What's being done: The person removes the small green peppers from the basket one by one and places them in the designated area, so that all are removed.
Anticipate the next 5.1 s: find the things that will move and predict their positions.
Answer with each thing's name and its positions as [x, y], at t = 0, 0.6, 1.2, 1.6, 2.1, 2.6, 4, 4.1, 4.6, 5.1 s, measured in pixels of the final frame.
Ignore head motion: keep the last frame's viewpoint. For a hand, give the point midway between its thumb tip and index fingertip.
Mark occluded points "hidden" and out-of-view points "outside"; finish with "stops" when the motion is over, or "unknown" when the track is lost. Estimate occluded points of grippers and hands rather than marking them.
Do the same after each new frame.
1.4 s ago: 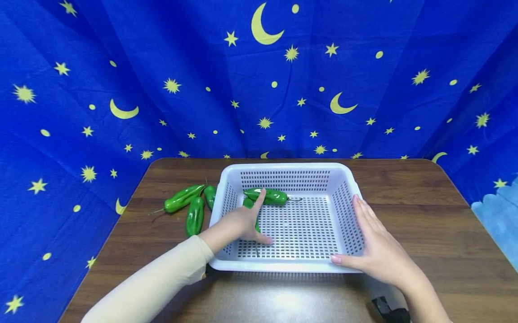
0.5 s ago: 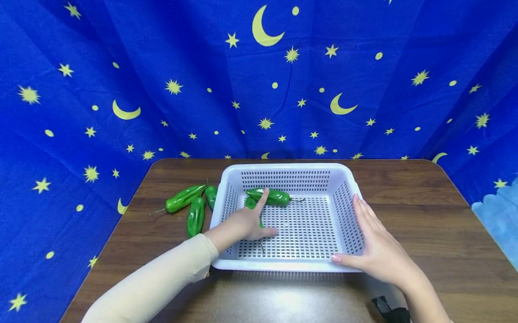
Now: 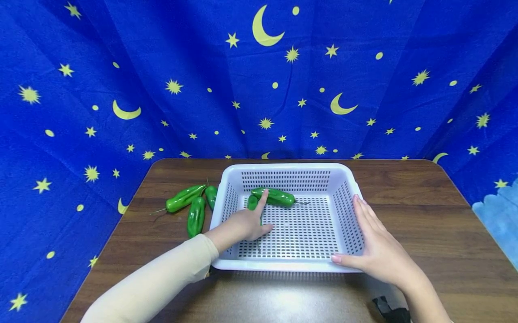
small green pepper: [255, 211] [259, 212] [259, 209] [255, 202] [239, 183] [194, 193] [178, 238] stops
small green pepper: [274, 197] [286, 200] stops
left hand: [268, 208] [264, 214] [265, 208] [261, 199] [247, 180] [200, 187] [181, 233] [179, 232] [192, 216] [237, 193]

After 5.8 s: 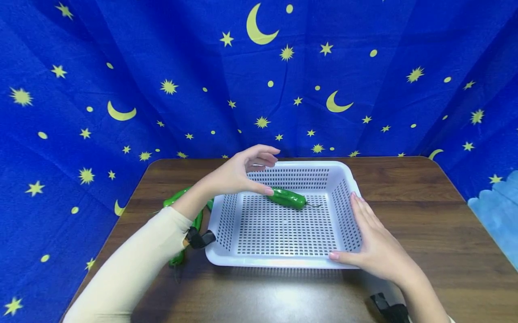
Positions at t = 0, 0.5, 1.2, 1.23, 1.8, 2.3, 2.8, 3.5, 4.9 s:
small green pepper: [285, 198] [285, 198] [285, 198] [285, 198] [287, 199] [288, 187] [274, 182] [187, 190] [162, 228]
left hand: [275, 172] [295, 184] [298, 197] [298, 198] [298, 205] [300, 193] [285, 184] [196, 188] [169, 223]

